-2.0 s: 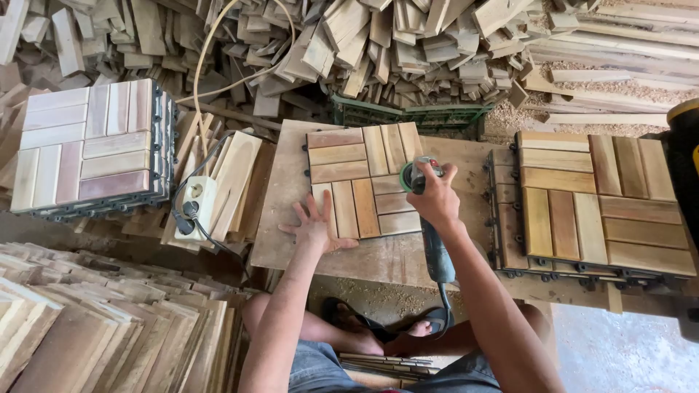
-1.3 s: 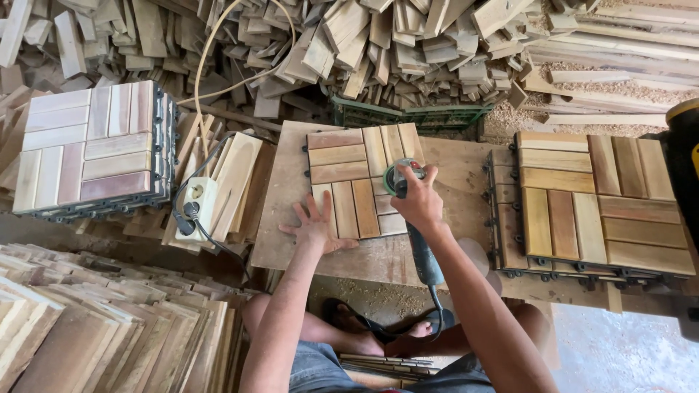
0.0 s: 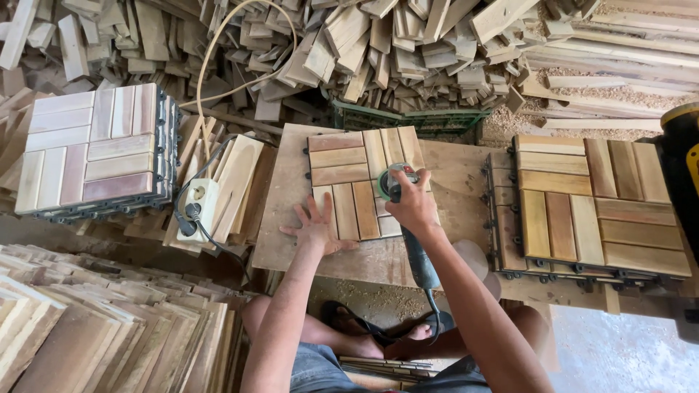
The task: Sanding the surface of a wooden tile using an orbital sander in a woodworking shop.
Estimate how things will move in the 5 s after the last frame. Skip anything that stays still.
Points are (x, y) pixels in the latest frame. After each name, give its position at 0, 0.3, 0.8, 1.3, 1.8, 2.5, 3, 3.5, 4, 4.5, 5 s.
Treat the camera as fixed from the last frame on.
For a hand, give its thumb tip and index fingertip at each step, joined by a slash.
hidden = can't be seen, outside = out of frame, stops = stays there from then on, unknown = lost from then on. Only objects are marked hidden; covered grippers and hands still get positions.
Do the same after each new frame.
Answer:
blue-grey electric sander with green disc: (411, 228) (421, 227) (411, 227) (414, 226) (415, 228) (434, 226) (428, 227) (418, 229) (427, 225) (412, 229) (440, 227)
right hand: (392, 206)/(392, 176) (400, 204)/(402, 173) (389, 204)/(391, 173) (394, 204)/(395, 173) (393, 205)/(394, 174) (417, 202)/(420, 172) (410, 204)/(413, 174) (398, 205)/(400, 174) (410, 200)/(415, 172) (392, 206)/(392, 175) (425, 200)/(430, 172)

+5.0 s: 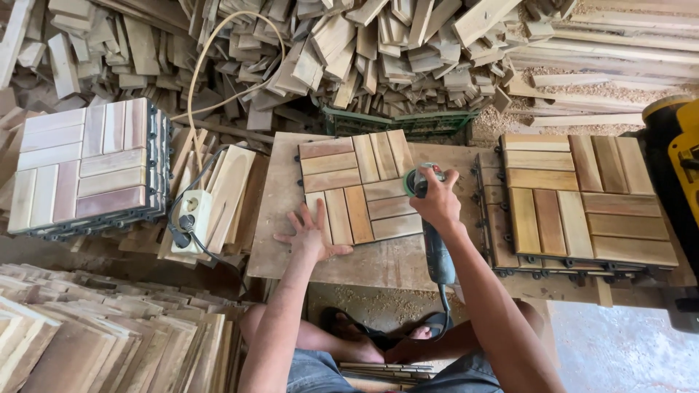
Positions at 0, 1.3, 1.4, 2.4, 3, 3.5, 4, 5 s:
blue-grey electric sander with green disc: (433, 227) (435, 230) (441, 226) (427, 229) (401, 230) (411, 229) (400, 228) (417, 226)
right hand: (417, 202)/(420, 173) (418, 206)/(421, 177) (423, 202)/(428, 173) (408, 204)/(411, 176) (381, 208)/(381, 178) (392, 206)/(393, 177) (379, 207)/(377, 177) (398, 204)/(399, 174)

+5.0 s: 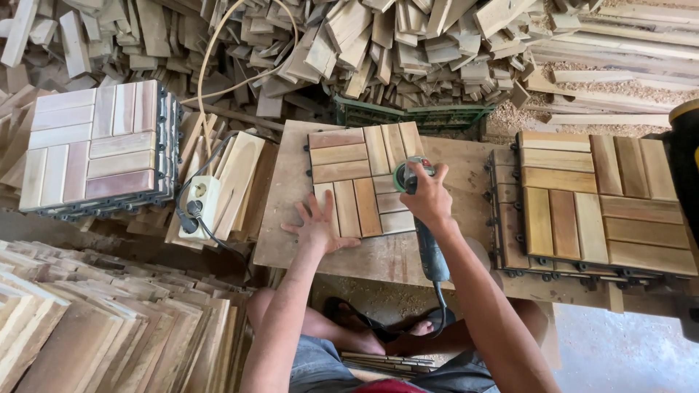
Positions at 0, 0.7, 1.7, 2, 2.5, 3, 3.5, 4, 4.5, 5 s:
blue-grey electric sander with green disc: (426, 222) (448, 222) (403, 248) (434, 247) (446, 245) (422, 246) (442, 246) (417, 247) (454, 245) (418, 252)
right hand: (407, 198)/(410, 167) (432, 196)/(441, 167) (380, 226)/(380, 194) (415, 222)/(419, 191) (430, 216)/(440, 185) (402, 221)/(408, 189) (424, 219)/(431, 188) (395, 224)/(397, 191) (437, 219)/(446, 188) (395, 229)/(396, 196)

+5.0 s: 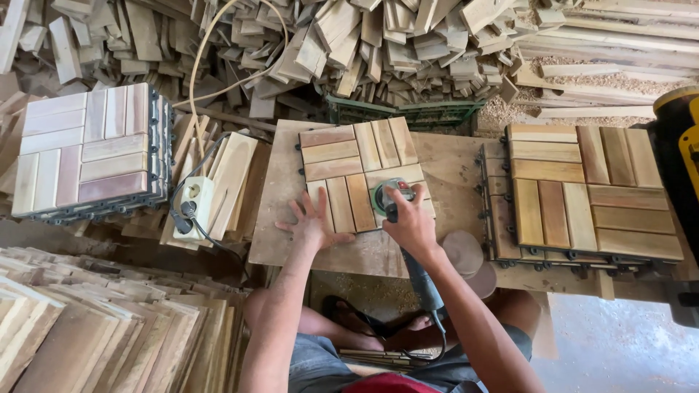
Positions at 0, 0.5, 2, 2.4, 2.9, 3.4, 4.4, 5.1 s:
blue-grey electric sander with green disc: (411, 246) (440, 244) (415, 261) (431, 263) (456, 260) (430, 273) (458, 258) (411, 253)
right hand: (388, 224)/(387, 192) (420, 219)/(426, 187) (389, 241)/(387, 208) (405, 241)/(405, 208) (432, 233)/(439, 202) (408, 247)/(414, 214) (439, 231)/(447, 201) (385, 233)/(383, 199)

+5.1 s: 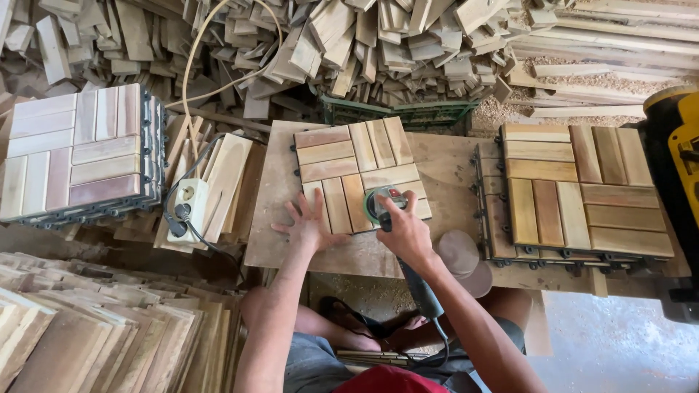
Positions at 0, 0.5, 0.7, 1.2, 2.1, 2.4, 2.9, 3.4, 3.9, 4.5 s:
blue-grey electric sander with green disc: (407, 253) (443, 241) (421, 245) (428, 240) (403, 237) (430, 232) (412, 232) (425, 223) (411, 221) (410, 217)
right hand: (382, 233)/(379, 200) (425, 216)/(431, 185) (400, 221)/(402, 189) (404, 217)/(407, 186) (382, 215)/(382, 183) (411, 208)/(414, 177) (390, 209)/(392, 178) (408, 200)/(410, 171) (390, 199)/(391, 170) (390, 195)/(390, 165)

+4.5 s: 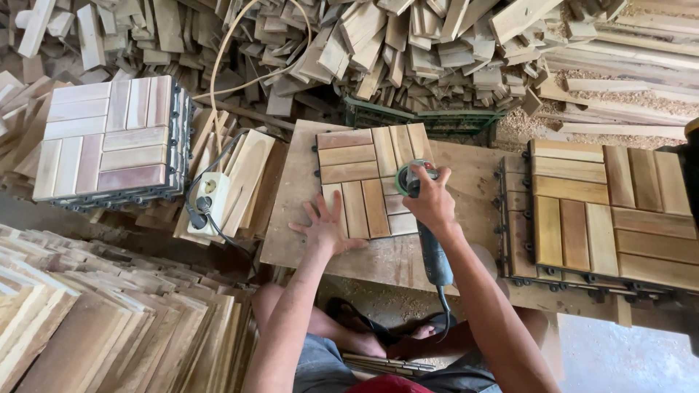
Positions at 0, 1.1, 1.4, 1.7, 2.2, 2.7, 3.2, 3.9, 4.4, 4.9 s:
blue-grey electric sander with green disc: (429, 225) (417, 224) (424, 222) (414, 224) (442, 223) (461, 223) (475, 251) (448, 239) (419, 252) (439, 235)
square slatted wooden tile: (380, 180) (380, 181) (380, 181) (379, 181) (380, 180) (379, 180) (378, 181) (374, 185) (366, 187) (365, 186)
left hand: (366, 247)/(336, 192) (367, 249)/(336, 193) (367, 249)/(336, 193) (368, 249)/(336, 193) (367, 248)/(336, 192) (364, 248)/(335, 193) (364, 248)/(333, 196) (351, 257)/(334, 208) (333, 258)/(322, 209) (354, 215)/(320, 195)
right hand: (410, 201)/(412, 171) (398, 201)/(398, 170) (404, 199)/(405, 168) (393, 202)/(393, 171) (424, 199)/(427, 169) (445, 197)/(453, 168) (458, 222)/(468, 195) (424, 214)/(427, 182) (392, 231)/(388, 198) (420, 210)/(424, 178)

